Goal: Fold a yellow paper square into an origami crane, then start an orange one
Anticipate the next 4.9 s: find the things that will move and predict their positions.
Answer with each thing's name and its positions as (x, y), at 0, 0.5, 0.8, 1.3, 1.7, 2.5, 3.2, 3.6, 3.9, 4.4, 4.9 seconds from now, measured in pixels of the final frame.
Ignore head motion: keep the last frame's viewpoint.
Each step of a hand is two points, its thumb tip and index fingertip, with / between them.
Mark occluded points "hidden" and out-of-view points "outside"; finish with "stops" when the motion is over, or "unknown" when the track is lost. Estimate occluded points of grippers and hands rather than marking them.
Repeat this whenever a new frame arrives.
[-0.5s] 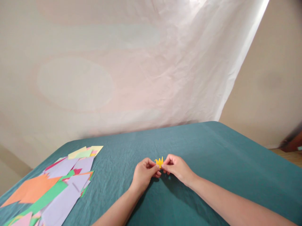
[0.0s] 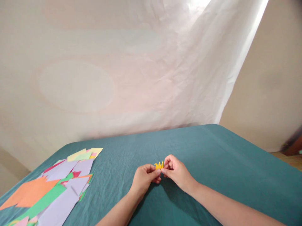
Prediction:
yellow origami crane: (159, 166) (161, 169) (161, 170) (161, 171) (159, 167) (160, 169) (159, 173) (160, 169) stops
right hand: (162, 170)/(165, 167) (161, 171)/(161, 170) (161, 171)/(163, 173) (162, 168)/(161, 170) (161, 170)/(164, 174) (162, 170)/(164, 174) (160, 172)/(163, 176) (161, 170)/(164, 174) stops

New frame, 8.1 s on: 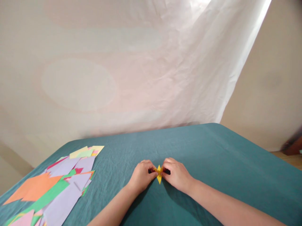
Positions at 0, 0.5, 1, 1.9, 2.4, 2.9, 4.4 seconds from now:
left hand: (156, 173)/(157, 175) (157, 174)/(157, 175) (157, 173)/(157, 174) (156, 174)/(157, 175) (156, 173)/(157, 175) (158, 174)/(158, 172) (160, 185)/(160, 168)
right hand: (163, 173)/(164, 174) (163, 173)/(165, 175) (163, 173)/(165, 175) (160, 185)/(158, 169) (162, 173)/(162, 173) (162, 175)/(163, 173) (161, 185)/(161, 169)

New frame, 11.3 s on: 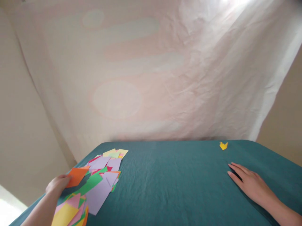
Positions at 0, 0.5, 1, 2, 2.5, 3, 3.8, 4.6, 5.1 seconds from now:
orange paper square: hidden hidden hidden (173, 202) (171, 198) (179, 204) (179, 193) stops
right hand: (231, 174)/(229, 167) (231, 175)/(230, 166) (231, 174)/(229, 167) (222, 176)/(214, 170) (187, 223)/(176, 211) (188, 204)/(191, 210) (191, 191)/(188, 186) (191, 192)/(196, 200) (192, 190)/(189, 188)

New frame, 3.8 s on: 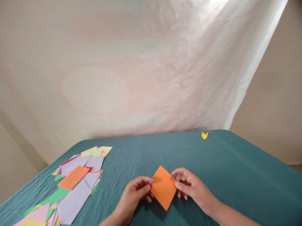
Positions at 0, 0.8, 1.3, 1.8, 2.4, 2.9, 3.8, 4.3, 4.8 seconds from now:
orange paper square: (164, 187) (164, 187) (164, 188) (164, 189) (165, 193) (163, 190) (165, 194) stops
left hand: (153, 186)/(154, 183) (153, 184)/(148, 192) (153, 185)/(152, 181) (153, 191)/(156, 185) (155, 205)/(159, 206) (154, 193)/(154, 199) stops
right hand: (176, 184)/(173, 179) (176, 184)/(181, 192) (177, 182)/(175, 180) (177, 189)/(172, 188) (176, 201)/(176, 204) (175, 190)/(178, 195) (179, 192)/(181, 199) stops

